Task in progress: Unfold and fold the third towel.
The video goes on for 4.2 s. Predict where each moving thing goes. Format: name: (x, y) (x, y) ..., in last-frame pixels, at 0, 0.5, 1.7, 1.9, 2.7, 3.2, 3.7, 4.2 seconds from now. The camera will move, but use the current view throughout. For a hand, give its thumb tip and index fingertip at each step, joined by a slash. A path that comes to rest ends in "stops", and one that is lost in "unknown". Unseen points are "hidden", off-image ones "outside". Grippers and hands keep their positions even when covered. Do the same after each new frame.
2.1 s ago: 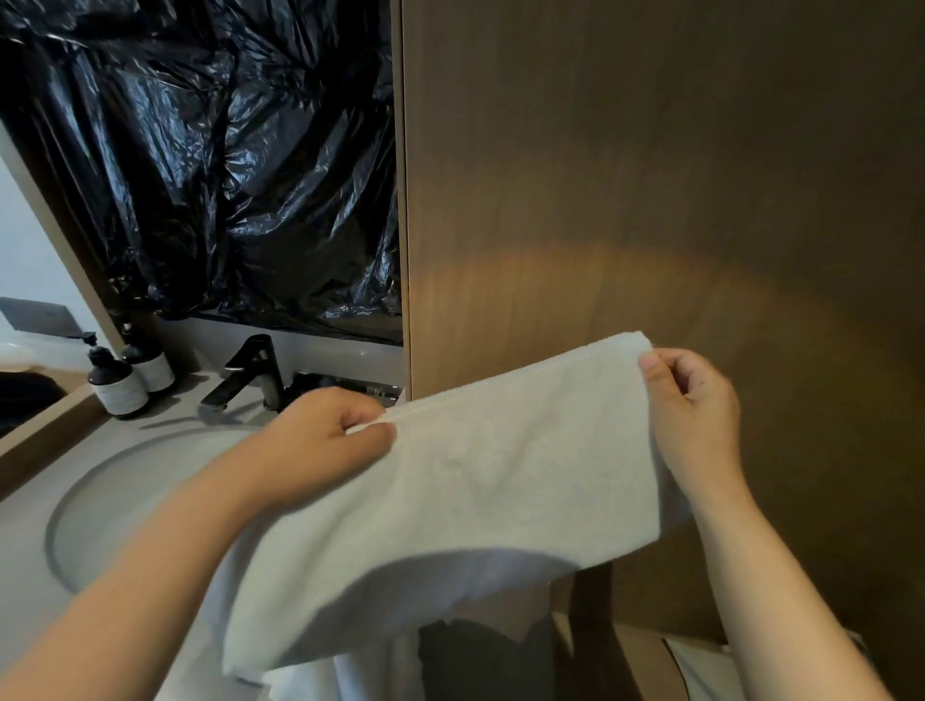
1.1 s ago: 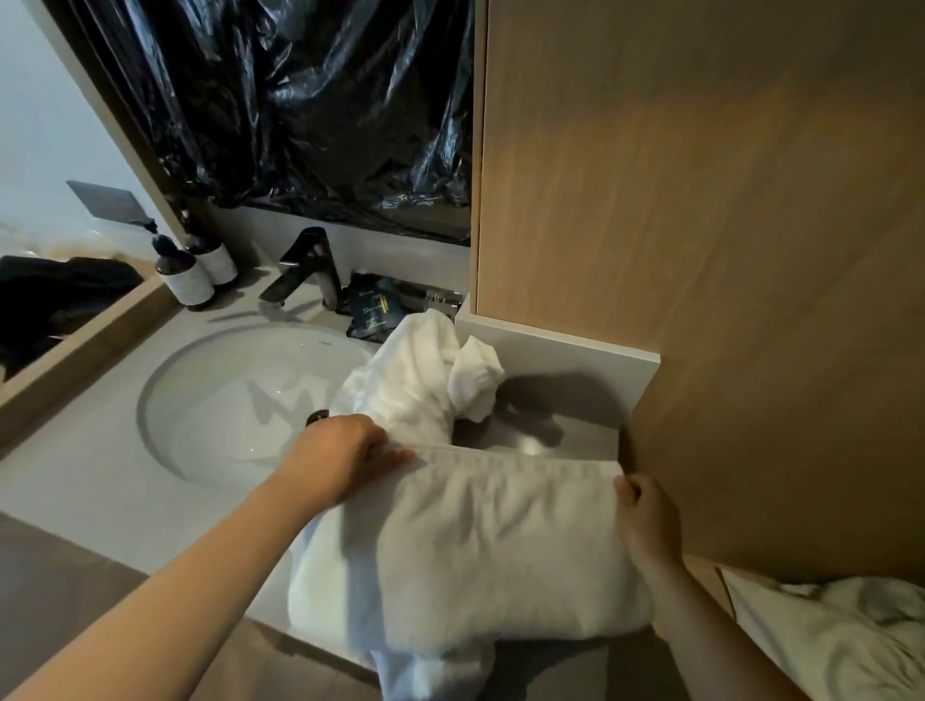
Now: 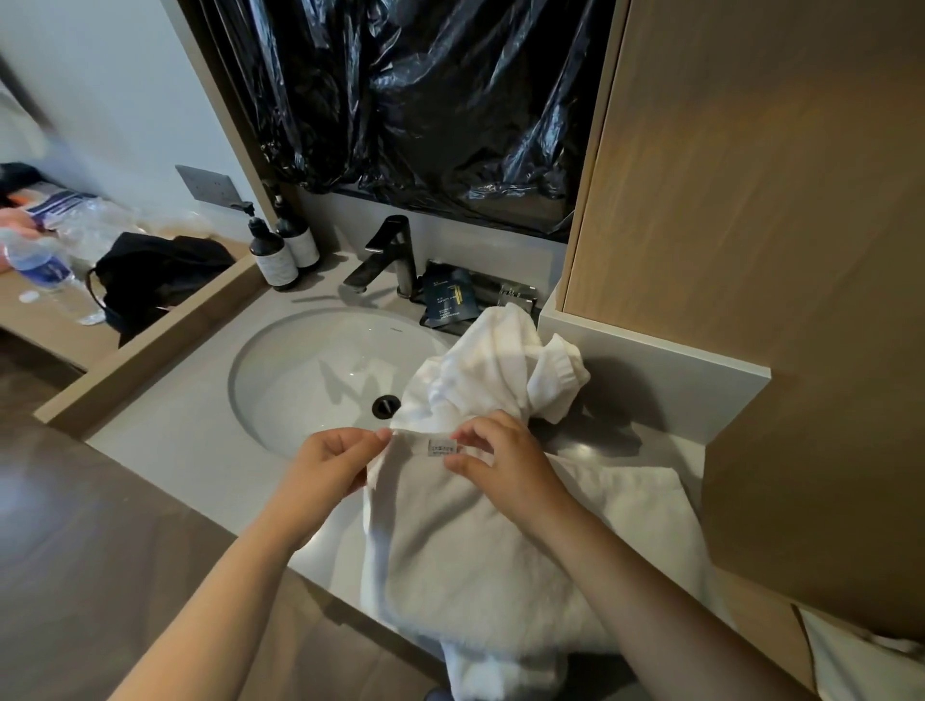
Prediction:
white towel: (513, 556) (507, 561) (517, 551) (520, 552) (519, 559) (535, 561) (528, 405) (505, 457)
left hand: (397, 426)/(382, 472) (396, 430)/(402, 445) (401, 438)/(388, 428) (412, 458)/(377, 470) (424, 453)/(405, 460) (506, 446)/(486, 438) (503, 337)/(489, 327) (460, 518)/(446, 516)
right hand: (443, 458)/(453, 441) (428, 435)/(437, 439) (519, 452)/(521, 455) (521, 454)/(528, 457) (463, 447)/(477, 459) (560, 480)/(559, 484) (619, 348)/(618, 345) (597, 518)/(602, 502)

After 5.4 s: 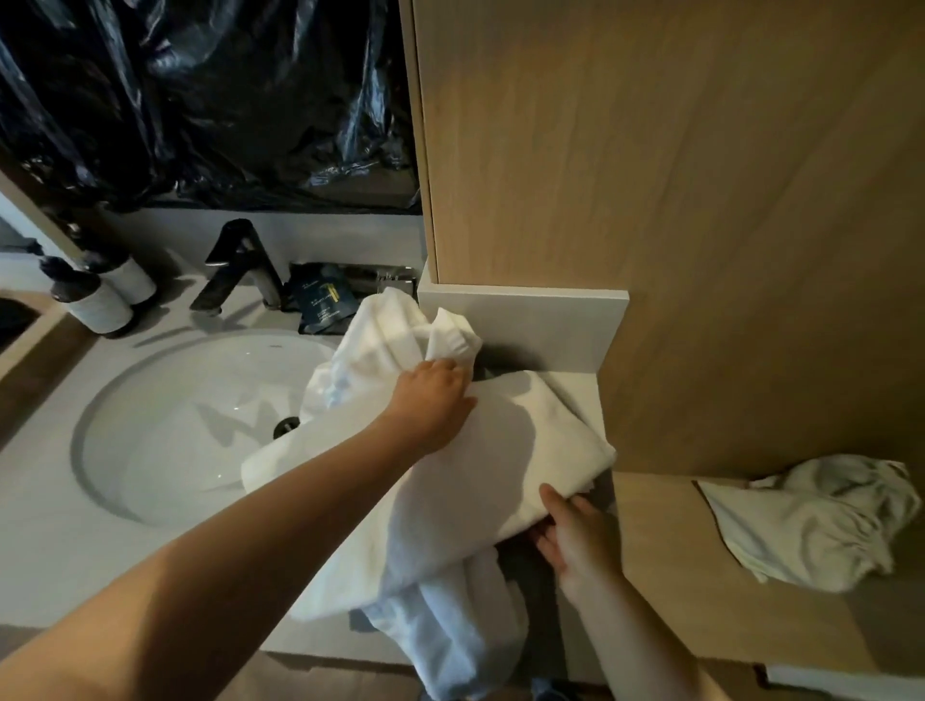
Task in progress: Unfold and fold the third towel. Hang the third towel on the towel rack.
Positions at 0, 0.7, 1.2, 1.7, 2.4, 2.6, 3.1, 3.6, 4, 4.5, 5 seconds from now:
white towel: (441, 491) (438, 459) (554, 382) outside hidden hidden hidden hidden hidden hidden hidden
left hand: (478, 389)/(472, 368) (472, 350)/(450, 350) (602, 223)/(585, 233) outside unknown
right hand: (539, 487)/(543, 483) (552, 445)/(557, 431) (757, 386)/(765, 350) unknown

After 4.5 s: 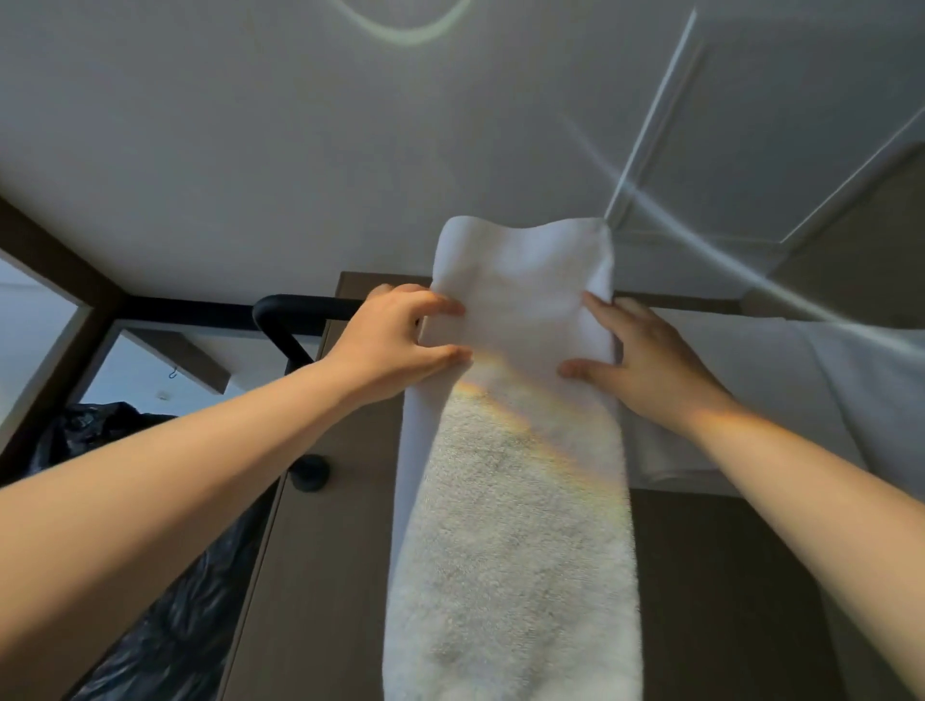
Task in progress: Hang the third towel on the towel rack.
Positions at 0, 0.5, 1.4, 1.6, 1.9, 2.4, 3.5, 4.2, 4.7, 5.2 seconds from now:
white towel: (517, 448) (503, 416) (517, 441) (518, 448) (517, 451) (510, 447) (514, 372) (502, 388) (511, 378) (511, 386)
left hand: (469, 349)/(461, 304) (466, 335)/(459, 289) (458, 314)/(424, 280) (443, 357)/(410, 372) (446, 377)/(437, 398) (444, 365)/(432, 383) (448, 281)/(424, 273) (442, 297)/(407, 299) (450, 335)/(436, 348) (456, 333)/(443, 360)
right hand: (558, 361)/(583, 286) (546, 340)/(568, 291) (526, 321)/(541, 305) (525, 319)/(541, 306) (538, 309)/(557, 278) (582, 383)/(584, 419) (575, 291)/(586, 316) (561, 319)/(583, 339) (580, 339)/(582, 365) (582, 338)/(595, 374)

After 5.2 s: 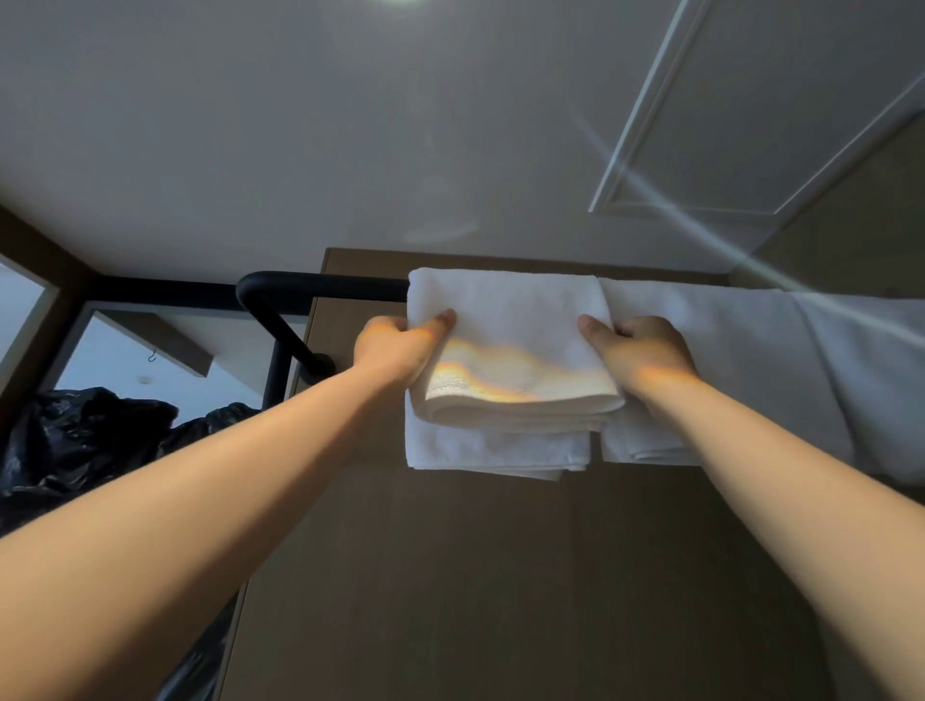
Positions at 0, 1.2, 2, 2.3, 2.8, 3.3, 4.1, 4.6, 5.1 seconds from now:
left hand: (452, 308)/(439, 336) (466, 406)/(432, 442) (446, 424)/(406, 459) (434, 423)/(407, 465) (442, 429)/(398, 408) (439, 364)/(407, 379) (436, 384)/(421, 372) (446, 386)/(435, 375) (452, 481)/(423, 421)
right hand: (581, 311)/(593, 349) (577, 434)/(588, 431) (566, 444)/(561, 438) (559, 440)/(559, 434) (572, 447)/(597, 444) (581, 433)/(584, 454) (526, 328)/(544, 266) (557, 322)/(573, 269) (586, 480)/(584, 418)

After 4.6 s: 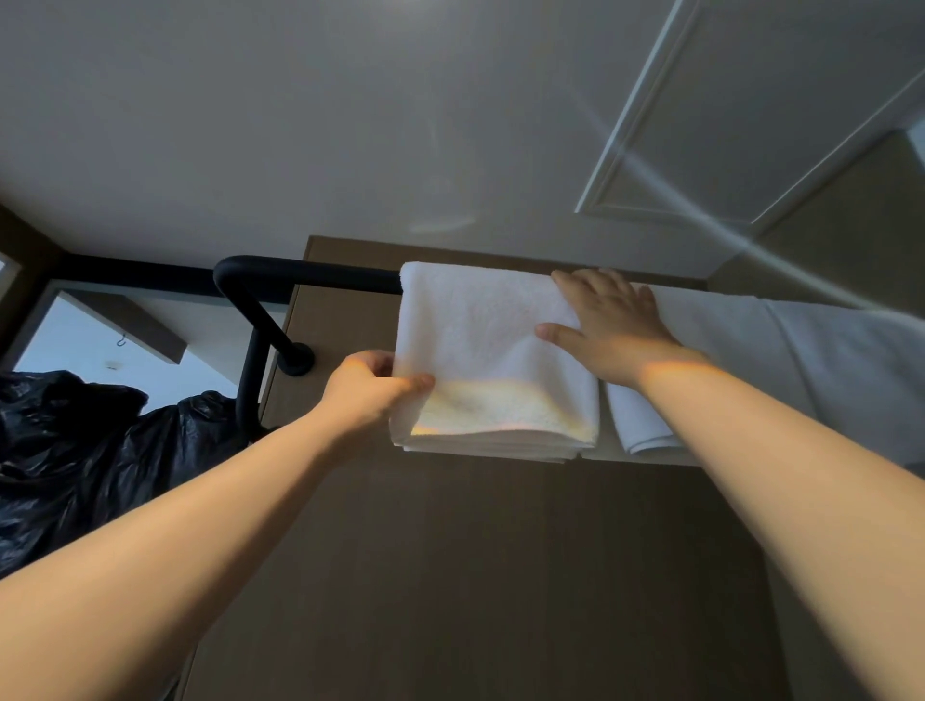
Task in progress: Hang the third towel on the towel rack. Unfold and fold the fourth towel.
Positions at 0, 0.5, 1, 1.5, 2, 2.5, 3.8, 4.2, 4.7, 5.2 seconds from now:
left hand: (428, 379)/(417, 368) (431, 473)/(404, 413) outside outside unknown
right hand: (540, 319)/(558, 268) (564, 475)/(563, 414) outside unknown

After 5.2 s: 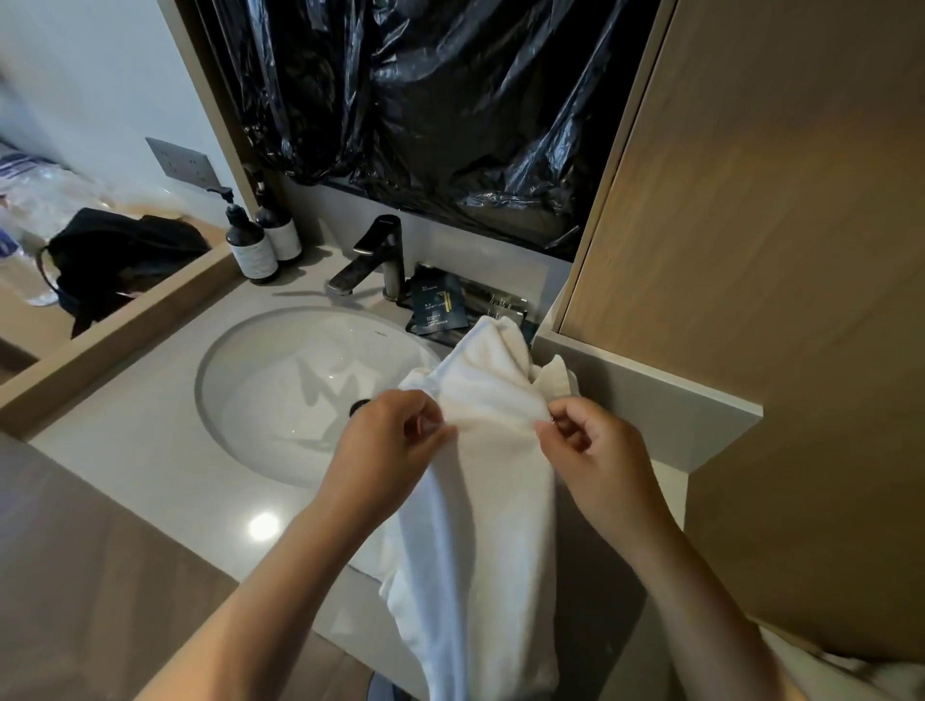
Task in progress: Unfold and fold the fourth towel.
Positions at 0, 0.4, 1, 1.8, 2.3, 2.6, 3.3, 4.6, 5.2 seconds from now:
white towel: (484, 506) (510, 508) (489, 520) (570, 457) (530, 508) (525, 504) (548, 534) (564, 546) (567, 531)
left hand: (450, 425)/(434, 431) (481, 386)/(466, 387) (477, 500)/(453, 439) (521, 244)/(547, 221) (513, 494)/(503, 417) (527, 571)/(524, 517) (559, 434)/(556, 447) (616, 468)/(601, 447) (566, 421)/(558, 451)
right hand: (536, 420)/(532, 423) (587, 370)/(577, 378) (547, 518)/(553, 527) (758, 264)/(724, 285) (602, 539)/(611, 505) (577, 595)/(578, 557) (659, 485)/(653, 454) (703, 460)/(687, 455) (794, 438)/(812, 423)

